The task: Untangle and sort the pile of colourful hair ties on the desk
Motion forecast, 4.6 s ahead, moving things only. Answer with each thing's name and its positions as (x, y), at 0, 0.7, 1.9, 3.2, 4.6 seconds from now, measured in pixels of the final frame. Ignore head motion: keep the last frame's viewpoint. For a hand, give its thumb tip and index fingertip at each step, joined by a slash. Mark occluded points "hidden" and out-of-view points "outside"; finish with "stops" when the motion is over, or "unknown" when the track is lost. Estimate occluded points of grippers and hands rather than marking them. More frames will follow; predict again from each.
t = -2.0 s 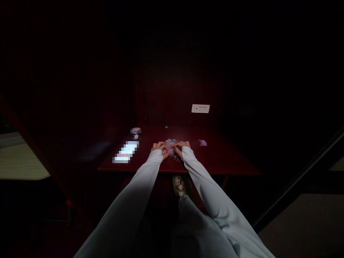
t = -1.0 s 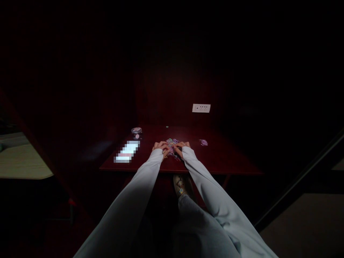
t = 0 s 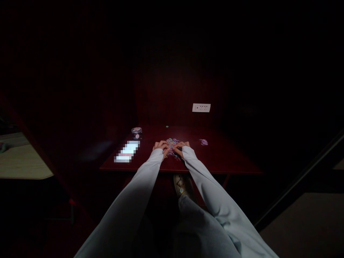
left hand: (169, 149)/(169, 151) (169, 149)/(169, 151) (161, 146)/(161, 147) (161, 149)/(162, 146) (162, 145)/(165, 141)
right hand: (172, 147)/(172, 150) (172, 147)/(173, 150) (194, 139)/(193, 142) (183, 145)/(182, 143) (178, 143)/(177, 144)

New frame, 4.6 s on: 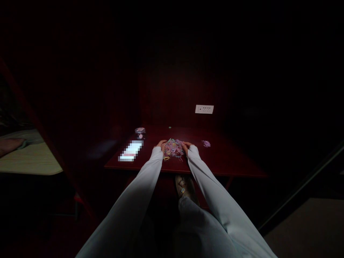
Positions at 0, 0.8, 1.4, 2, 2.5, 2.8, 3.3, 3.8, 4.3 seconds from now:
left hand: (165, 145)/(168, 141) (160, 149)/(164, 143) (157, 150)/(161, 149) (170, 151)/(167, 145) (165, 148)/(166, 146) (165, 147)/(165, 146) (168, 146)/(167, 146) stops
right hand: (181, 143)/(180, 145) (178, 145)/(175, 144) (178, 145)/(175, 146) (177, 148)/(175, 147) (176, 148)/(175, 148) (175, 150)/(173, 150) (174, 150)/(173, 149) (173, 150)/(173, 150) (172, 150)/(174, 153)

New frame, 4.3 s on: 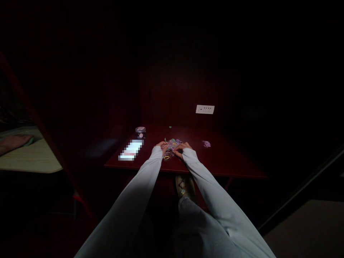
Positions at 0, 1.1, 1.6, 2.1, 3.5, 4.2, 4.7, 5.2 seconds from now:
purple hair tie: hidden (181, 144) (190, 144) hidden hidden hidden hidden hidden
right hand: (172, 150)/(174, 152) (179, 142)/(179, 147) (189, 142)/(189, 146) (213, 144)/(214, 146) (171, 154)/(170, 153) (172, 152)/(172, 153) stops

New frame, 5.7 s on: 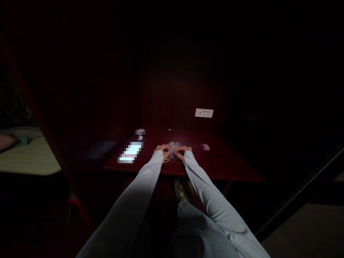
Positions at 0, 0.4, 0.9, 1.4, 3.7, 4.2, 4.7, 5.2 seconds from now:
right hand: (174, 152)/(175, 152) (175, 149)/(174, 148) (176, 149)/(176, 152) (182, 144)/(182, 149) (178, 150)/(178, 145) (174, 153)/(176, 147) (174, 152)/(175, 148) (175, 148)/(175, 147)

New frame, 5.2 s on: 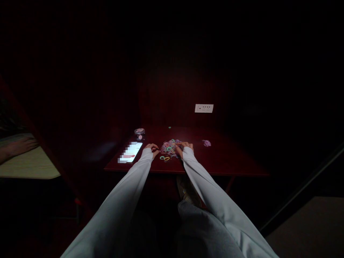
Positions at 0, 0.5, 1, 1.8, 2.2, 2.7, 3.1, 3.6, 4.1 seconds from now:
purple hair tie: hidden hidden hidden hidden (177, 145) (194, 139) (205, 142) hidden hidden
left hand: (157, 151)/(157, 150) (158, 151)/(158, 151) (160, 148)/(159, 149) (171, 149)/(167, 149) (168, 147)/(164, 147) (162, 146)/(162, 147) (162, 146)/(163, 147) (160, 147)/(163, 145) (173, 155)/(174, 144)
right hand: (176, 146)/(175, 145) (175, 146)/(174, 145) (175, 146)/(173, 146) (171, 148)/(171, 151) (175, 145)/(175, 148) (196, 136)/(195, 142) (209, 140)/(209, 143) (174, 148)/(173, 142) (173, 151)/(172, 145)

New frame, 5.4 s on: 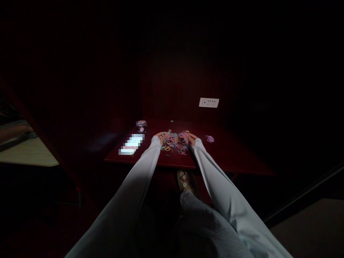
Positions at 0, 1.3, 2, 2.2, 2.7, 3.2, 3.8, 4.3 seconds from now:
left hand: (171, 133)/(168, 134) (166, 129)/(168, 131) (169, 134)/(170, 136) (166, 129)/(169, 134) (156, 129)/(161, 133) (160, 142)/(159, 142) stops
right hand: (184, 132)/(183, 135) (184, 133)/(183, 135) (181, 136)/(182, 135) (178, 137)/(179, 135) (175, 145)/(173, 143) (177, 142)/(176, 141) stops

